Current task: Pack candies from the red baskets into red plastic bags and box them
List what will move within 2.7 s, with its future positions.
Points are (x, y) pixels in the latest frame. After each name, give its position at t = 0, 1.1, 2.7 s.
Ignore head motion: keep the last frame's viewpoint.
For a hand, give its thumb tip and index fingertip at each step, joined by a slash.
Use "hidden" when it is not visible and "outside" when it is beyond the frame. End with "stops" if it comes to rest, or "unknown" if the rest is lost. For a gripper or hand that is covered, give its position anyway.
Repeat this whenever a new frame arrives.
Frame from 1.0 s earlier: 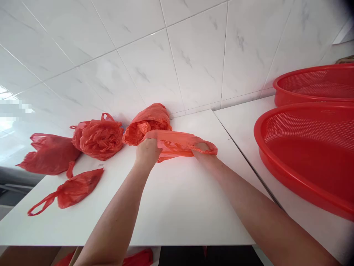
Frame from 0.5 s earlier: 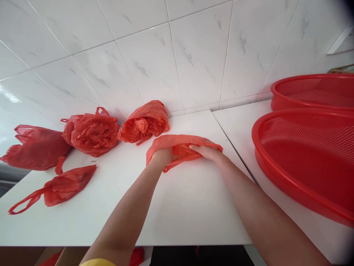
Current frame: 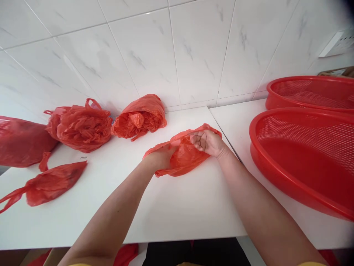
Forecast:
left hand: (173, 166)/(177, 150) (180, 169)/(183, 154) (169, 164)/(172, 150)
right hand: (199, 129)/(190, 135) (193, 138)/(193, 138) (196, 133)/(192, 139)

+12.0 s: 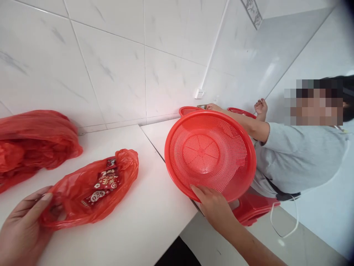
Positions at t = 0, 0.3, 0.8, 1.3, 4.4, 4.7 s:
red plastic bag: (94, 191) (100, 190) (95, 197) (91, 197) (116, 178) (113, 179)
red plastic basket: (209, 156) (211, 158) (191, 155) stops
left hand: (61, 191)/(55, 188) (55, 196)/(52, 191) (47, 197)/(51, 192) (46, 195)/(52, 191) (94, 172)/(99, 168) (81, 172)/(92, 170)
right hand: (207, 200)/(191, 186) (208, 185)/(201, 171) (104, 172)/(95, 172) (114, 163)/(108, 154) (121, 156)/(120, 160) (121, 156)/(120, 156)

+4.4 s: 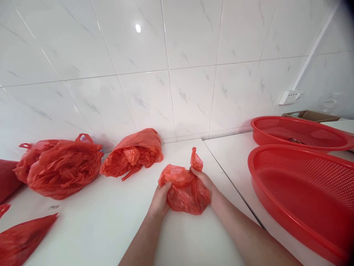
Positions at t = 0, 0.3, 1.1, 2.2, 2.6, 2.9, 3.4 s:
red plastic bag: (187, 191) (184, 191) (184, 199) (187, 200) (188, 200) (188, 200) (191, 199)
left hand: (172, 180)/(174, 177) (164, 176)/(169, 176) (180, 182)/(177, 178) (174, 179)/(175, 178) (182, 183)/(179, 181) (185, 185)/(179, 188) (180, 182)/(179, 186)
right hand: (191, 169)/(190, 173) (191, 169)/(190, 170) (177, 181)/(174, 178) (186, 175)/(182, 179) (180, 185)/(180, 175) (186, 182)/(185, 182) (189, 179)/(184, 172)

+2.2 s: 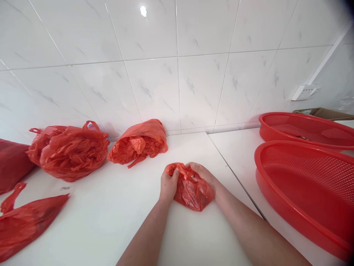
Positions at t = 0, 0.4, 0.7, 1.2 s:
left hand: (180, 168)/(180, 168) (187, 172)/(184, 170) (190, 174)/(184, 177) (185, 171)/(184, 175)
right hand: (191, 165)/(187, 168) (185, 174)/(185, 165) (190, 172)/(189, 172) (194, 169)/(190, 163)

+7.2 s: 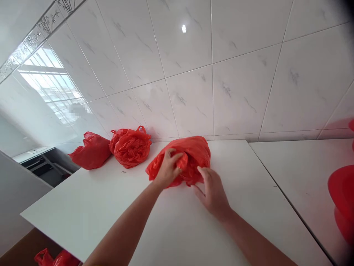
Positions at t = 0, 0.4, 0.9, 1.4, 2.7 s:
red bag stuffed with spare bags: (181, 160) (180, 157) (165, 147) (166, 150) (166, 150)
red plastic bag: hidden hidden (203, 164) (213, 183) (212, 175)
left hand: (184, 165)/(184, 156) (183, 173)/(177, 158) (173, 157)/(170, 148) (209, 187)/(211, 179) (193, 175)/(177, 163)
right hand: (195, 185)/(197, 168) (198, 158)/(194, 158) (222, 155)/(217, 160) (231, 160)/(223, 167) (241, 178)/(241, 172)

